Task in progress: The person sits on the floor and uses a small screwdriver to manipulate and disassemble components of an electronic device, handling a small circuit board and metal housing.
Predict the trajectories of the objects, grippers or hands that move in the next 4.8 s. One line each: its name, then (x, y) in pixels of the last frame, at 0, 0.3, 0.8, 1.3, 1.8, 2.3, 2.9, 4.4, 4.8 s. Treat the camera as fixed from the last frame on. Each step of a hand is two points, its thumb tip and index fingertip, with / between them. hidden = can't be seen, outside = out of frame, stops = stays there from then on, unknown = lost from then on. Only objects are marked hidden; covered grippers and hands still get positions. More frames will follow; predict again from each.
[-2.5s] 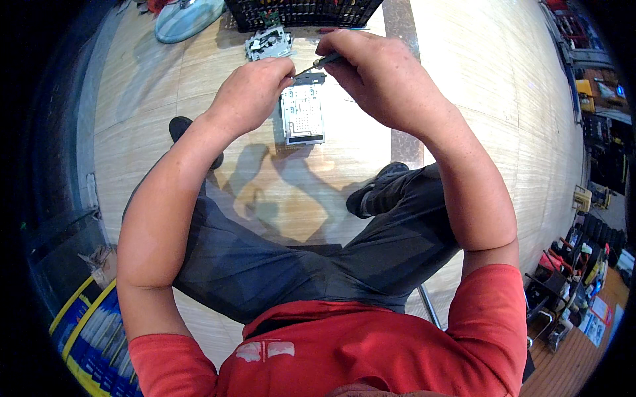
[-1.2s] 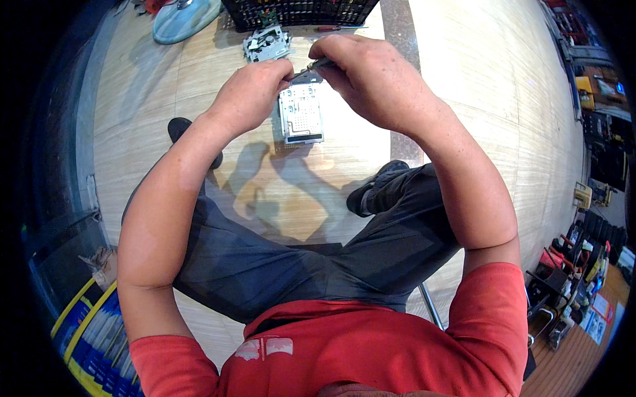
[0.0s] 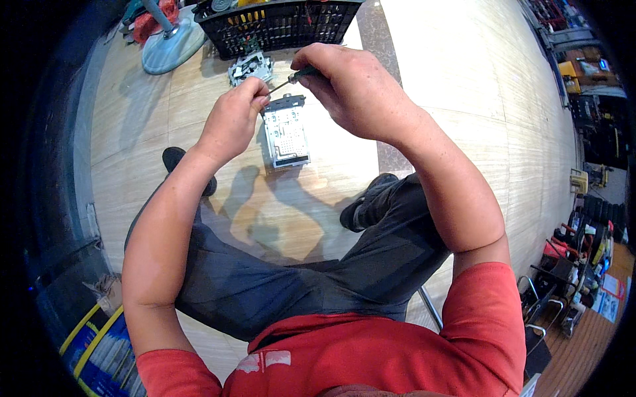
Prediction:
small screwdriver with dark green handle: (293, 77) (294, 70) (296, 61) (298, 57) (297, 58) (296, 63) (294, 67) stops
left hand: (261, 98)/(260, 95) (256, 92)/(254, 91) (249, 85)/(252, 87) (245, 77)/(253, 84) (244, 76)/(257, 83) (247, 78)/(257, 83) (254, 82)/(265, 85) (255, 87)/(264, 88) (258, 90)/(268, 89)
right hand: (306, 82)/(306, 70) (307, 72)/(305, 58) (308, 65)/(308, 48) (308, 60)/(307, 43) (307, 58)/(306, 42) (306, 59)/(310, 49) (302, 66)/(305, 54) (306, 67)/(304, 55) (306, 73)/(309, 61)

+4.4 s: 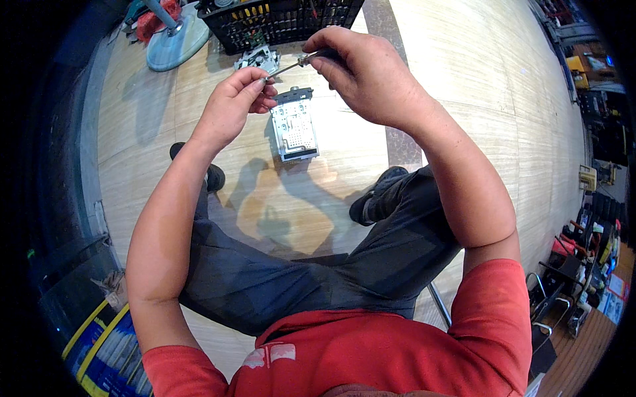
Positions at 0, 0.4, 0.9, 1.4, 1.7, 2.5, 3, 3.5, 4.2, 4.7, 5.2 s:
small screwdriver with dark green handle: (303, 61) (303, 63) (302, 66) (301, 110) (320, 128) (320, 132) (298, 136) stops
left hand: (261, 80)/(270, 81) (264, 84)/(274, 82) (265, 86)/(277, 83) (264, 117)/(270, 107) (266, 126)/(267, 120) (266, 134)/(265, 128) (261, 131)/(270, 124) (265, 131)/(267, 123) stops
right hand: (311, 59)/(309, 47) (311, 64)/(314, 53) (312, 65)/(314, 55) (309, 108)/(311, 104) (326, 128)/(324, 124) (325, 134)/(326, 130) (303, 140)/(300, 133) (302, 141)/(299, 136) (298, 142)/(297, 135) unknown

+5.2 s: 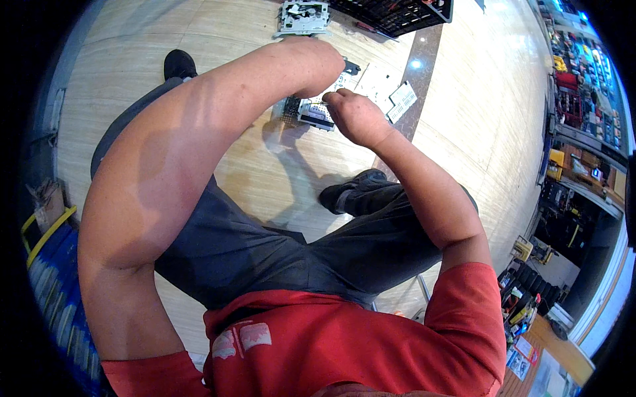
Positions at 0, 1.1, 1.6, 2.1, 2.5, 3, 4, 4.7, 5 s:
small screwdriver with dark green handle: (325, 103) (323, 105) (322, 106) (322, 107) (323, 106) (323, 106) (323, 107) (319, 100) (313, 98)
left hand: (315, 84)/(316, 75) (314, 84)/(315, 76) (315, 86)/(315, 76) (314, 86)/(316, 74) (315, 87)/(316, 75) (314, 87)/(316, 75) (315, 88)/(316, 78) (306, 96)/(305, 85) (304, 95)/(303, 84)
right hand: (335, 111)/(332, 105) (334, 113)/(331, 107) (334, 115)/(330, 108) (330, 117)/(329, 108) (331, 115)/(330, 108) (331, 115)/(329, 106) (326, 108)/(328, 105) (324, 104)/(322, 95) (320, 106)/(315, 98)

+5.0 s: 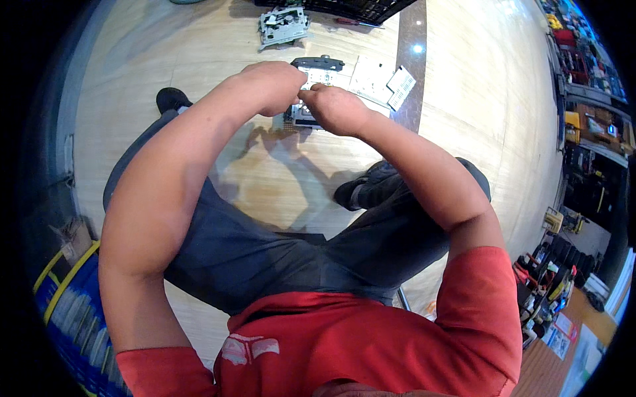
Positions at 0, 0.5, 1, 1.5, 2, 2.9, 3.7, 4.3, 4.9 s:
left hand: (290, 102)/(288, 92) (302, 108)/(303, 98) (301, 108)/(301, 99) (303, 106)/(301, 99) (296, 110)/(293, 96) (305, 107)/(301, 99) (300, 102)/(297, 94) (298, 105)/(295, 91) (306, 107)/(297, 99)
right hand: (310, 109)/(305, 102) (303, 114)/(319, 109) (314, 109)/(316, 109) (308, 111)/(315, 111) (310, 113)/(313, 110) (313, 109)/(316, 109) (309, 109)/(314, 107) (307, 110)/(311, 109) (318, 110)/(320, 110)

